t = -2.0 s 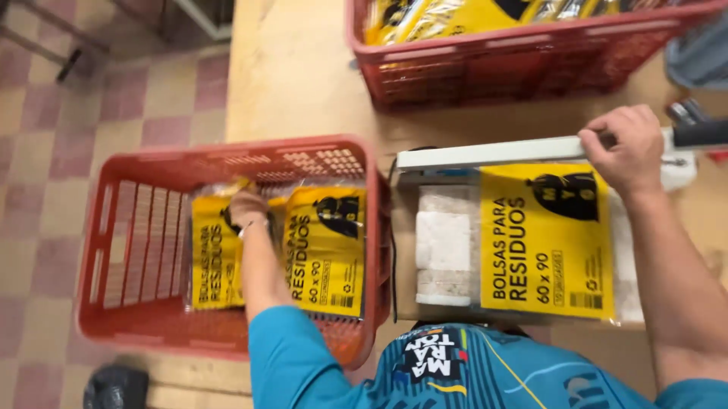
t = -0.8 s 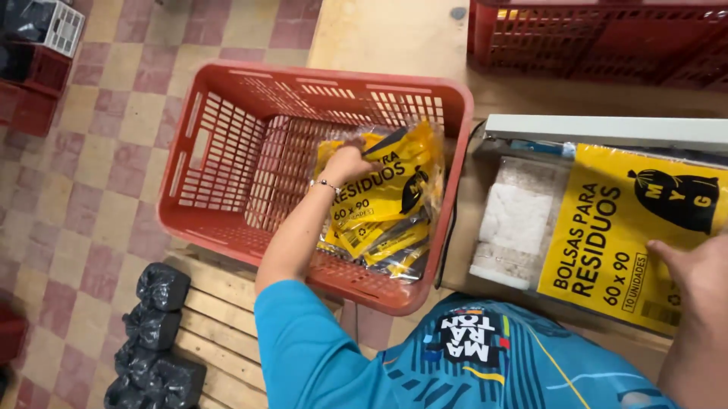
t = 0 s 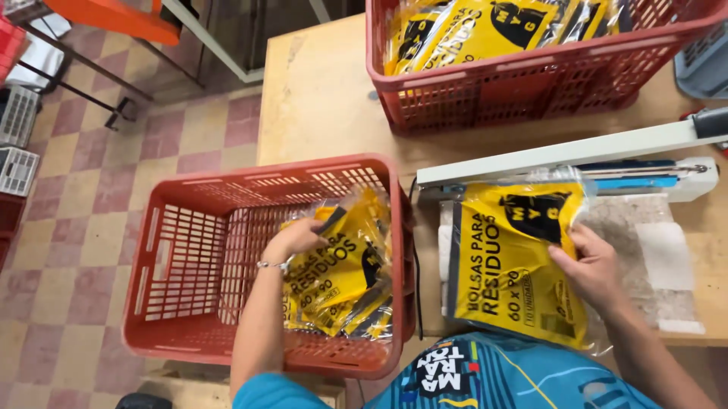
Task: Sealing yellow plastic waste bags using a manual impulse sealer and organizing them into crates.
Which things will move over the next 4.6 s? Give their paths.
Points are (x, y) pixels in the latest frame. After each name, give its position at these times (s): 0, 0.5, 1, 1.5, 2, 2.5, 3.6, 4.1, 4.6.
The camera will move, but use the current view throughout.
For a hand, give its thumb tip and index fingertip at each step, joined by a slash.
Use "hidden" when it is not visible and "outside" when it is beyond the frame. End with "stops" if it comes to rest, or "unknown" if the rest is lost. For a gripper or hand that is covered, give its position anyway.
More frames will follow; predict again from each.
white impulse sealer lever with black grip: (597, 145) (597, 145) (597, 145) (597, 145) (597, 145) (597, 145) (553, 182) (556, 182) (562, 175)
yellow waste bag pack: (520, 264) (517, 27) (602, 30) stops
yellow waste bag pack: (336, 256) (297, 236) (538, 245) (538, 267) (547, 265) (550, 260) stops
left hand: (326, 245)/(326, 245) (282, 269)/(274, 277) (485, 247)/(500, 235) (501, 217)/(479, 217) (489, 213)/(485, 217) (486, 207)/(480, 210) (434, 263)/(432, 277) (371, 238)/(338, 215) (344, 239)/(334, 233)
right hand: (552, 250)/(551, 255) outside (599, 218)/(606, 194) (618, 213)/(624, 216) (629, 195)/(638, 193) (613, 179)/(620, 181) (575, 154)/(594, 168) (571, 152)/(592, 171) (579, 147)/(595, 161)

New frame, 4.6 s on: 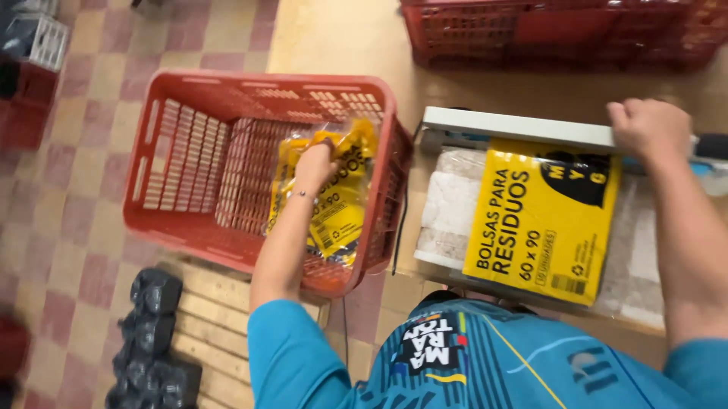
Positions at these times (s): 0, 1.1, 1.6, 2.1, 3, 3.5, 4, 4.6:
white impulse sealer lever with black grip: (586, 134) (654, 119) (654, 119) (654, 119) (654, 119) (616, 125) (580, 139) (580, 137)
yellow waste bag pack: (543, 222) (492, 217) outside outside stops
yellow waste bag pack: (339, 193) (228, 174) (409, 315) (561, 224) (550, 223) stops
left hand: (338, 163)/(330, 155) (203, 175)/(195, 185) (335, 307)/(319, 278) (523, 189)/(522, 179) (486, 160)/(483, 153) (487, 154)/(482, 149) (418, 196)/(419, 197) (366, 148)/(338, 137)
right hand: (614, 104)/(629, 123) (548, 217)/(547, 219) outside (646, 231)/(646, 191) (651, 146)/(666, 151) (620, 96)/(636, 101) (620, 113)/(628, 132) (619, 107)/(629, 131)

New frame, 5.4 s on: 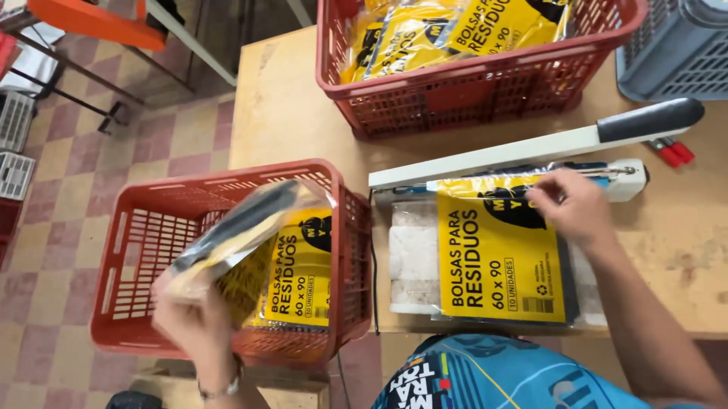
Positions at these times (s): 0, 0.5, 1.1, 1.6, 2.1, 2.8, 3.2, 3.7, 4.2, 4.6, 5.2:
white impulse sealer lever with black grip: (540, 148) (540, 148) (540, 148) (540, 148) (540, 148) (540, 148) (540, 148) (531, 160) (511, 174) (503, 171) (515, 166)
yellow waste bag pack: (500, 250) (486, 256) (455, 270) (411, 50) (425, 42) stops
yellow waste bag pack: (233, 259) (323, 312) (420, 390) (471, 391) (467, 263) (500, 260) (499, 257) stops
left hand: (201, 268)/(193, 278) (280, 344)/(283, 348) outside (398, 406)/(401, 374) (426, 216)/(421, 208) (434, 207)/(429, 206) (431, 205)/(427, 206) (429, 203)/(425, 204) (380, 263)/(381, 262) (292, 239)/(272, 240) (288, 245)/(278, 258)
right hand: (530, 192)/(543, 193) (503, 243)/(544, 226) (493, 254)/(496, 248) (512, 3)/(501, 1) (521, 255)/(518, 220) (560, 192)/(565, 191) (567, 188)/(571, 185) (506, 145)/(526, 147) (502, 161)/(526, 169) (498, 156)/(521, 165) (499, 155)/(514, 158)

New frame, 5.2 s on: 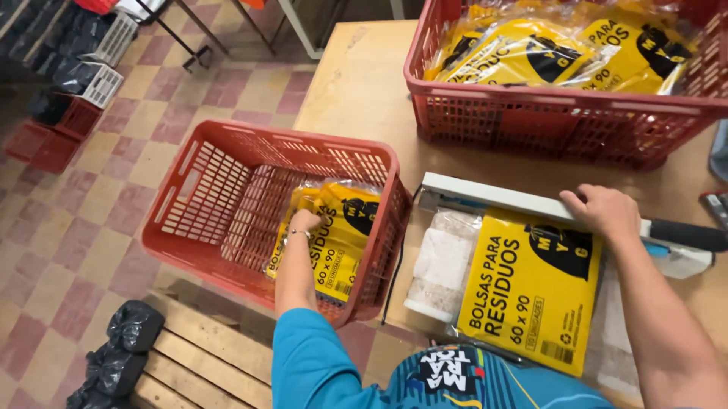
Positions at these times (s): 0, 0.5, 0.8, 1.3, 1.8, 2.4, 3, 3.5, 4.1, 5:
white impulse sealer lever with black grip: (574, 211) (608, 204) (608, 204) (608, 204) (608, 204) (608, 204) (608, 204) (608, 204) (598, 206) (568, 220)
yellow waste bag pack: (529, 290) (527, 289) (526, 288) (474, 298) (538, 102) (556, 72) stops
yellow waste bag pack: (338, 241) (334, 240) (334, 236) (250, 206) (313, 286) (527, 287) (524, 311) (529, 292) stops
left hand: (326, 219)/(313, 227) (330, 223)/(316, 222) (325, 223)/(314, 215) (245, 205)/(220, 193) (301, 325)/(275, 308) (494, 277)/(484, 257) (475, 247)/(471, 250) (478, 228)/(471, 233) (477, 226)/(470, 229) (480, 262)/(463, 258)
right hand: (562, 196)/(575, 204) (571, 270)/(592, 269) (542, 285)/(593, 283) (514, 291)/(524, 290) (624, 82)/(647, 84) (575, 277)/(584, 269) (603, 263)/(609, 262) (611, 244)/(616, 246) (580, 185)/(598, 188) (565, 201)/(581, 217)

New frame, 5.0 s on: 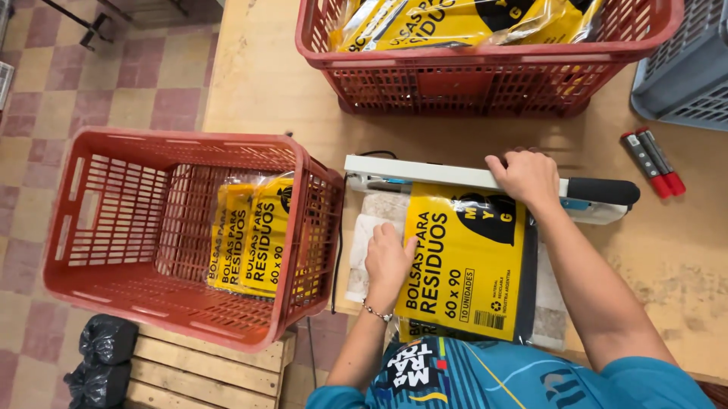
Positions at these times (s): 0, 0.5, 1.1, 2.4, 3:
white impulse sealer lever with black grip: (495, 180) (492, 181) (494, 177) (519, 170) (519, 170)
yellow waste bag pack: (444, 334) (444, 334) (444, 334) (444, 334) (463, 276)
left hand: (412, 238)/(395, 236) (406, 233)/(401, 233) (445, 247)/(418, 235) (407, 260)/(386, 244) (403, 225)/(403, 230)

